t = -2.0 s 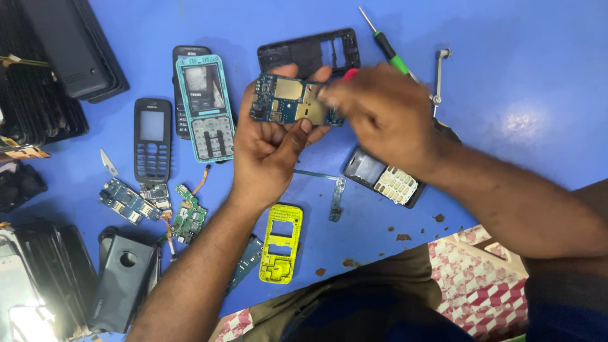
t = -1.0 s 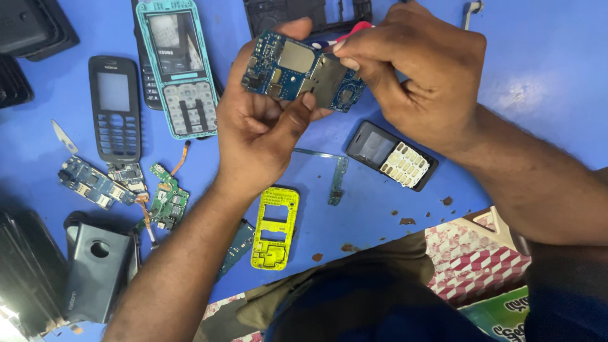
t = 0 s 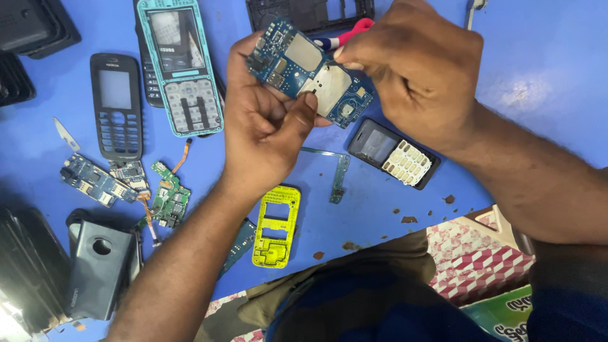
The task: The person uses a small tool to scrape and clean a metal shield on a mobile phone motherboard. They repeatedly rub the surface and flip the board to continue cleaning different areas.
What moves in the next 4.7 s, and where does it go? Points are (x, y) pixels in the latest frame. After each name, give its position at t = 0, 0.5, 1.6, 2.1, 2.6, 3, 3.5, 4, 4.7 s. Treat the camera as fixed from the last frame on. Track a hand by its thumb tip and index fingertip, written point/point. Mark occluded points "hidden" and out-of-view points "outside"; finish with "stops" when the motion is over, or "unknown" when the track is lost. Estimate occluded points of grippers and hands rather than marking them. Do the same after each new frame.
right hand: (360, 47)/(349, 58) (373, 48)/(347, 59) (354, 47)/(341, 53) (373, 43)/(347, 56) (383, 47)/(351, 58) (373, 45)/(349, 54) (381, 35)/(353, 51) (372, 45)/(347, 61) (366, 53)/(347, 62)

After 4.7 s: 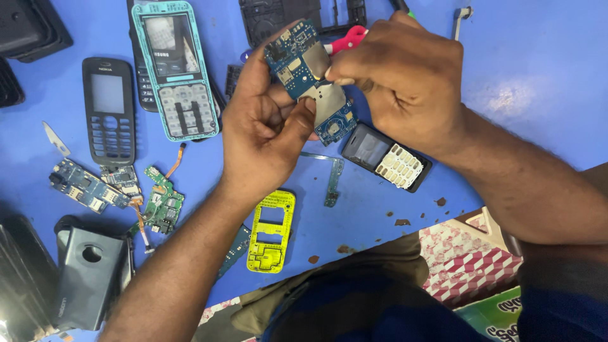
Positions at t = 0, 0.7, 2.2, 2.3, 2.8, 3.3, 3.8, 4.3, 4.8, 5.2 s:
blue phone motherboard with metal shields: (310, 83) (309, 82) (306, 78) (305, 77) (304, 69) (303, 69) (302, 69) (297, 68) stops
small metal scraper blade: (325, 78) (327, 73) (326, 76) (322, 89) (341, 48) (344, 62) (349, 66) (345, 49) (330, 66) (329, 65)
left hand: (305, 105)/(283, 41) (304, 105)/(280, 42) (305, 97)/(277, 31) (303, 94)/(276, 31) (301, 92)/(269, 31) (300, 90)/(268, 39) (301, 87)/(270, 37) (294, 85)/(267, 31) (296, 88)/(261, 35) (297, 89)/(262, 39)
right hand: (358, 62)/(341, 71) (363, 56)/(343, 67) (356, 69)/(341, 74) (358, 70)/(348, 76) (356, 40)/(353, 41) (352, 47)/(348, 57) (359, 44)/(352, 51) (358, 37)/(355, 38) (348, 61)/(343, 57) (349, 57)/(342, 56)

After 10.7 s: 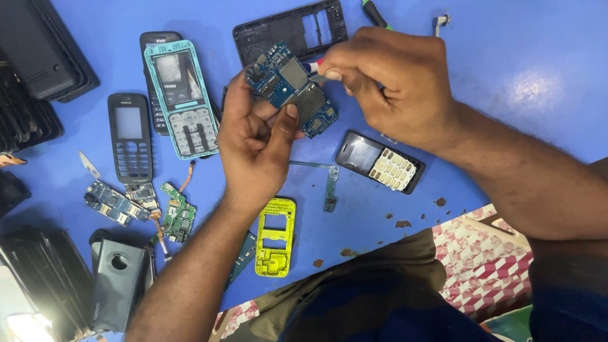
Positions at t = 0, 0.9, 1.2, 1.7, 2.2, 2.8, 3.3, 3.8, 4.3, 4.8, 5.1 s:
blue phone motherboard with metal shields: (291, 89) (292, 92) (290, 90) (290, 93) (291, 90) (292, 90) (289, 88) (289, 88) (265, 87) (275, 87) (294, 81)
small metal scraper blade: (318, 79) (318, 83) (316, 88) (309, 85) (322, 72) (318, 85) (314, 80) (315, 103) (322, 87) (329, 69) (333, 59)
left hand: (292, 107)/(265, 63) (291, 107)/(265, 60) (290, 105)/(262, 59) (290, 108)/(264, 63) (292, 107)/(264, 61) (289, 105)/(262, 61) (287, 101)/(260, 54) (285, 103)/(252, 53) (255, 100)/(228, 55) (265, 89)/(242, 50) (286, 89)/(263, 48)
right hand: (338, 66)/(329, 64) (345, 71)/(325, 73) (345, 68)/(324, 74) (333, 70)/(323, 78) (340, 57)/(327, 63) (338, 69)/(327, 74) (343, 77)/(324, 82) (340, 82)/(320, 91) (403, 8)/(391, 27) unknown

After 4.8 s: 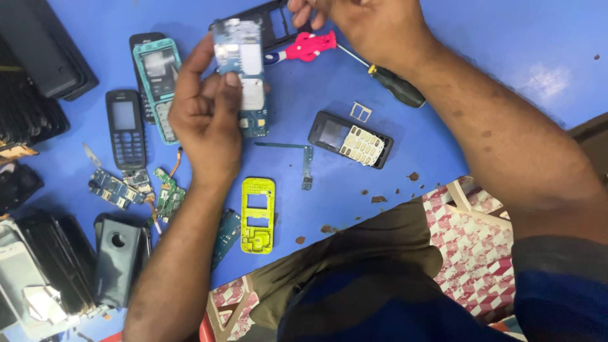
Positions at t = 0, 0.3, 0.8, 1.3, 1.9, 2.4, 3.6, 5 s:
blue phone motherboard with metal shields: (241, 76) (259, 70) (247, 65) (265, 72) (262, 71) (253, 68) (255, 75) (250, 87)
small metal scraper blade: (284, 57) (287, 47) (290, 54) (294, 34) (289, 49) (282, 49) (283, 50) (277, 62)
left hand: (232, 78)/(211, 45) (252, 78)/(228, 43) (239, 70)/(229, 56) (241, 77)/(243, 55) (249, 80)/(242, 63) (246, 81)/(231, 69) (249, 79)/(210, 60) (258, 88)/(223, 76)

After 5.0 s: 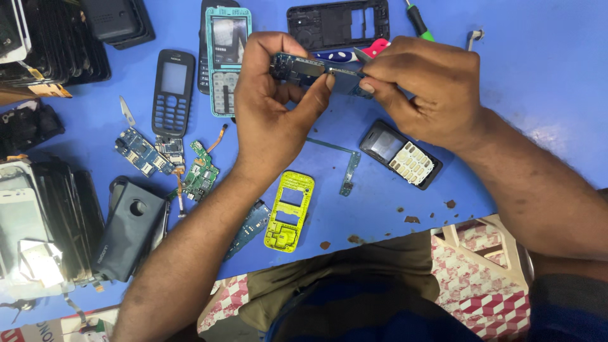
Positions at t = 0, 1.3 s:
blue phone motherboard with metal shields: (323, 74) (336, 67)
left hand: (328, 77)/(299, 57) (312, 58)/(310, 36)
right hand: (361, 80)/(370, 72) (377, 54)/(381, 64)

